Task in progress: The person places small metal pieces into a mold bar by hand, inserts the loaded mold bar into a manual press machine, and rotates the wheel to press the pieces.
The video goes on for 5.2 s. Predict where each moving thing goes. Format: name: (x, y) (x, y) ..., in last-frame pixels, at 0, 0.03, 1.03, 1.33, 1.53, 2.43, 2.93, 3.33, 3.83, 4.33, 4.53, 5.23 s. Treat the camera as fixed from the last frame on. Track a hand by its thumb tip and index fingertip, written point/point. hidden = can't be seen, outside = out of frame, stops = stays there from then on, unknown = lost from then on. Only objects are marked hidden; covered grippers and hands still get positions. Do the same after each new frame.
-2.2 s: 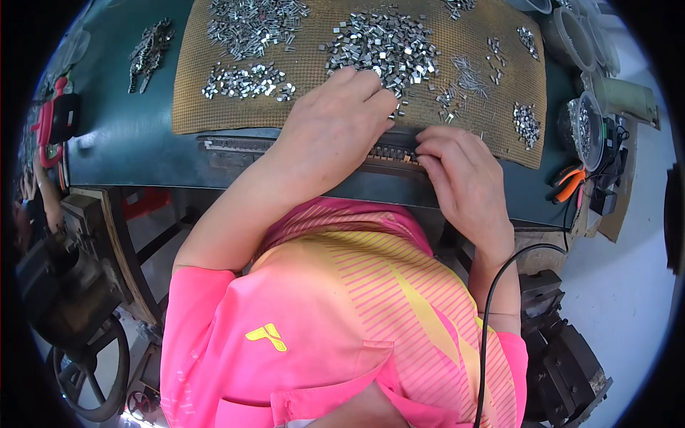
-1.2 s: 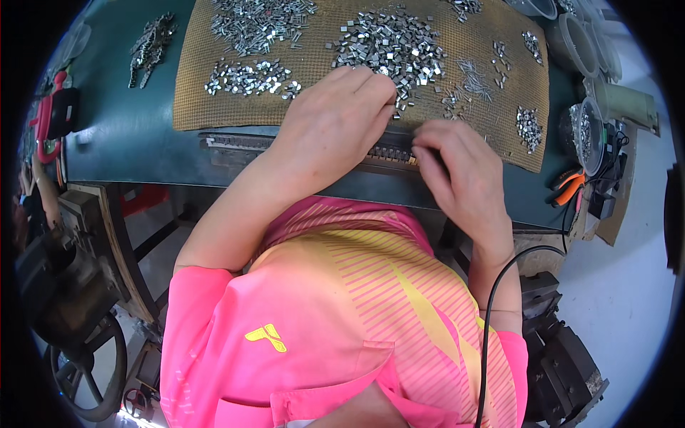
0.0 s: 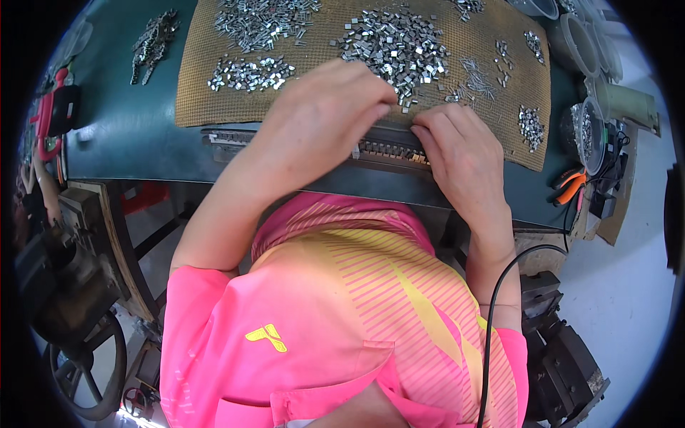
left hand: (386, 121)/(390, 108) (382, 112)/(385, 99) (370, 111)/(368, 100) (377, 139)/(379, 127) (386, 152)/(390, 143) (370, 106)/(369, 96) (375, 104)/(371, 94) (372, 104)/(369, 94) (368, 100)/(363, 90) (350, 115)/(351, 102) (346, 123)/(346, 112) (358, 148)/(360, 139)
right hand: (419, 130)/(424, 122) (419, 130)/(424, 122) (411, 122)/(416, 113) (410, 115)/(417, 110) (414, 118)/(416, 113) (396, 155)/(399, 145) (429, 116)/(432, 105) (413, 111)/(421, 106) (422, 122)/(424, 115) (397, 148)/(396, 135) (434, 114)/(437, 105) (423, 99)/(430, 94)

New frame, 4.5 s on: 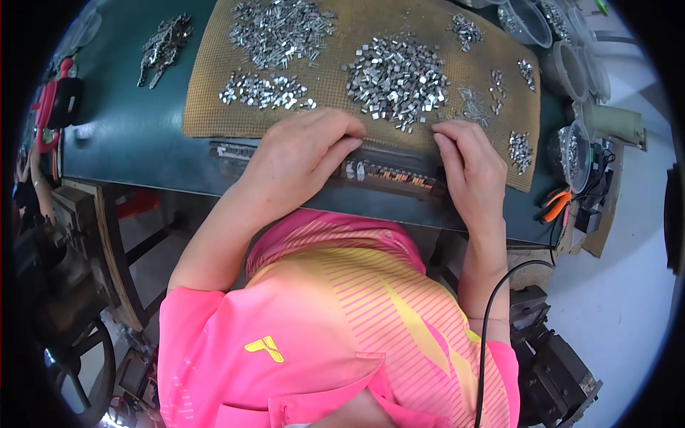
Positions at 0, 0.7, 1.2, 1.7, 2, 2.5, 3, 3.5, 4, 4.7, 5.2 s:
left hand: (355, 144)/(355, 134) (364, 168)/(366, 160) (364, 170)/(366, 162) (359, 167)/(365, 158) (360, 166)/(364, 154) (360, 161)/(365, 153) (362, 164)/(368, 153) (362, 166)/(365, 154) (371, 169)/(372, 156) (402, 184)/(406, 162) (396, 185)/(403, 165)
right hand: (434, 138)/(437, 131) (424, 124)/(430, 120) (425, 135)/(430, 129) (388, 179)/(394, 168) (381, 179)/(385, 167) (434, 180)/(439, 170) (416, 176)/(429, 165) (412, 174)/(428, 165) (417, 172)/(425, 165) (430, 171)/(433, 165) (419, 178)/(429, 167)

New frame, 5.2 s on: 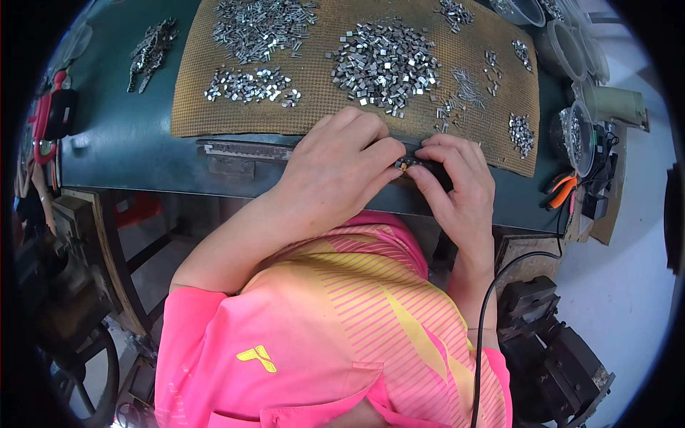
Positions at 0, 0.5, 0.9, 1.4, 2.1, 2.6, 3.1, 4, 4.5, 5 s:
hinged metal mold bar: (405, 167) (405, 167) (405, 167) (367, 166) (382, 167) (398, 172) (379, 187) (377, 181) (382, 176) (382, 176)
left hand: (389, 175)/(395, 153) (388, 175)/(396, 153) (298, 136)/(295, 118) (235, 164)/(223, 137) (348, 251)/(363, 218) (369, 183)/(388, 147) (329, 191)/(338, 160) (340, 194)/(342, 158) (314, 132)/(316, 112) (290, 52)/(287, 45)
right hand: (414, 166)/(424, 154) (415, 167)/(424, 155) (418, 166)/(426, 155) (433, 171)/(437, 161) (454, 183)/(459, 160) (451, 193)/(457, 174) (426, 221)/(435, 179) (451, 36)/(454, 33) (477, 69)/(481, 56) (455, 170)/(458, 160)

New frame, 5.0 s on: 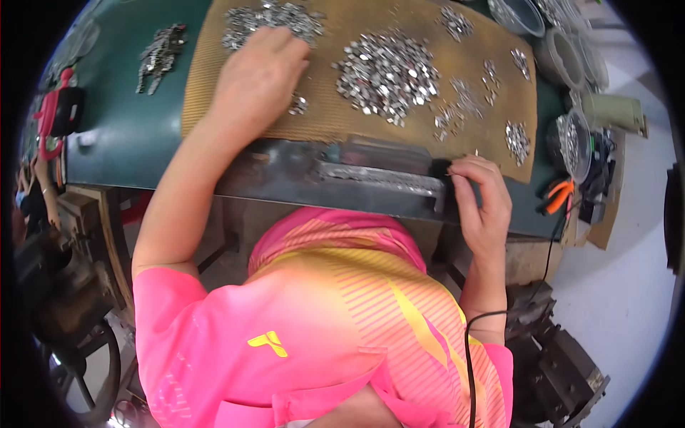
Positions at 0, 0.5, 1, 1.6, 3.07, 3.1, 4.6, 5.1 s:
left hand: (302, 61)/(299, 54) (310, 100)/(312, 90) (320, 117)/(316, 112) (329, 131)/(333, 108) (362, 185)/(368, 174) (363, 185)/(368, 174) (314, 90)/(318, 73) (299, 58)/(303, 48)
right hand: (453, 177)/(456, 168) (432, 189)/(437, 182) (431, 194)/(432, 186) (467, 127)/(471, 120) (449, 187)/(450, 179) (442, 189)/(443, 180) (432, 197)/(433, 189) (431, 190)/(432, 182)

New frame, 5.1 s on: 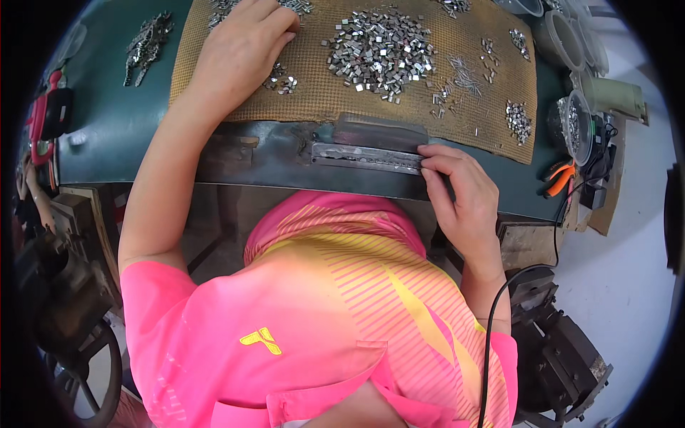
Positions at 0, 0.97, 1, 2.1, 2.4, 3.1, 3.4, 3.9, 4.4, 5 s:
left hand: (285, 39)/(288, 28) (311, 107)/(312, 96) (315, 110)/(318, 100) (365, 162)/(370, 153) (366, 162)/(373, 155) (367, 163)/(372, 157) (363, 165)/(371, 154) (359, 171)/(369, 157) (359, 167)/(366, 155) (279, 56)/(280, 41)
right hand: (429, 170)/(430, 161) (427, 179)/(426, 170) (428, 178)/(427, 168) (463, 90)/(469, 88) (470, 121)/(476, 119) (430, 167)/(432, 159) (419, 168)/(420, 160) (415, 174)/(419, 162) (458, 104)/(463, 97) (470, 109)/(474, 106)

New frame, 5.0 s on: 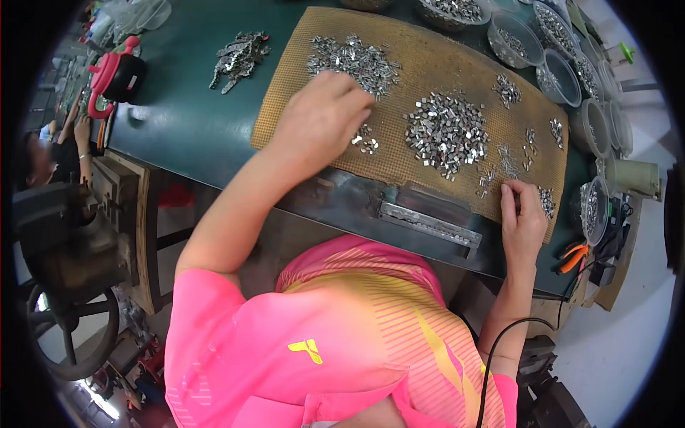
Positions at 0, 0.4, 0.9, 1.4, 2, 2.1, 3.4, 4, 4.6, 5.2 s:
left hand: (365, 112)/(368, 100) (362, 88)/(360, 80) (363, 90)/(363, 81) (366, 117)/(371, 106) (394, 160)/(393, 149) (396, 162)/(396, 150) (130, 322)/(100, 302) (313, 93)/(315, 51) (374, 130)/(374, 122) (418, 222)/(421, 215)
right hand: (505, 188)/(509, 186) (480, 221)/(485, 214) (453, 233)/(458, 225) (452, 232)/(458, 225) (452, 238)/(457, 222) (451, 236)/(457, 222) (408, 80)/(394, 62) (414, 109)/(392, 95) (400, 90)/(406, 86) (401, 89)/(402, 83)

